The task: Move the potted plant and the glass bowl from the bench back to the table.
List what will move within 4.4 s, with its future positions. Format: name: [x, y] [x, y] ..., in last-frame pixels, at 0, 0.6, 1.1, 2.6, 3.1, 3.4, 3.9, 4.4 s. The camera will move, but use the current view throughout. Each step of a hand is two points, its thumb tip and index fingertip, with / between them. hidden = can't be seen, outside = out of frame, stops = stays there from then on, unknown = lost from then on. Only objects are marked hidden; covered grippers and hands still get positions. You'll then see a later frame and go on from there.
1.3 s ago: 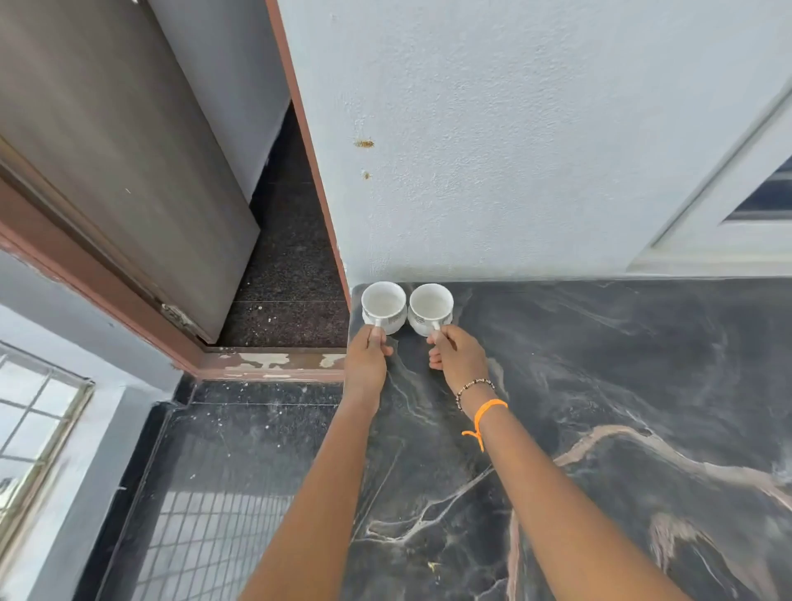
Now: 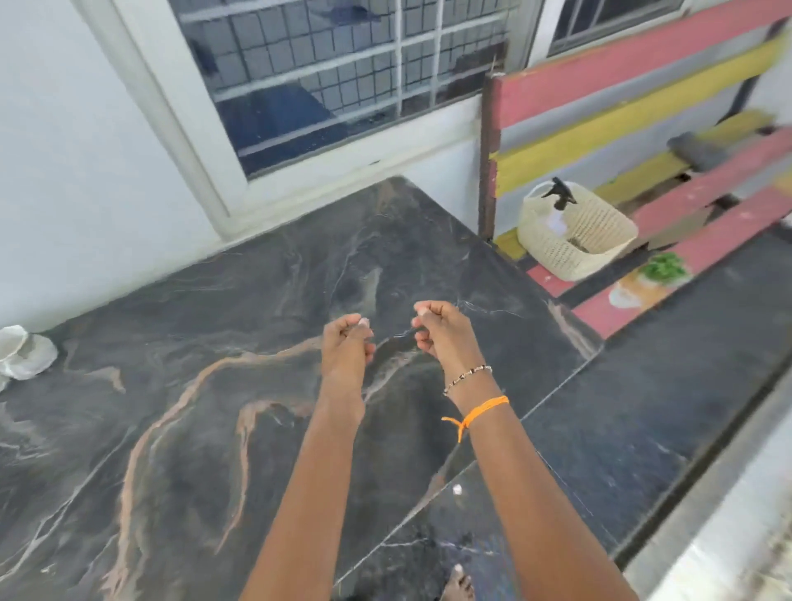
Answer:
small green potted plant: [660, 273] [660, 273] [660, 273] [675, 248] [583, 213] [461, 196] [384, 180] [364, 178]
clear glass bowl: hidden [684, 267] [684, 267] [687, 252] [595, 210] [500, 200] [411, 189] [398, 186]
left hand: [364, 323]/[361, 318] [635, 272]/[636, 272] [704, 242]/[709, 241] [687, 254]/[668, 236] [593, 227]/[575, 201] [475, 208]/[449, 189] [386, 195]/[371, 174] [383, 198]/[336, 177]
right hand: [416, 307]/[413, 311] [672, 281]/[675, 278] [745, 246]/[746, 239] [699, 262]/[711, 259] [613, 218]/[621, 211] [516, 205]/[527, 196] [423, 194]/[432, 186] [405, 193]/[416, 179]

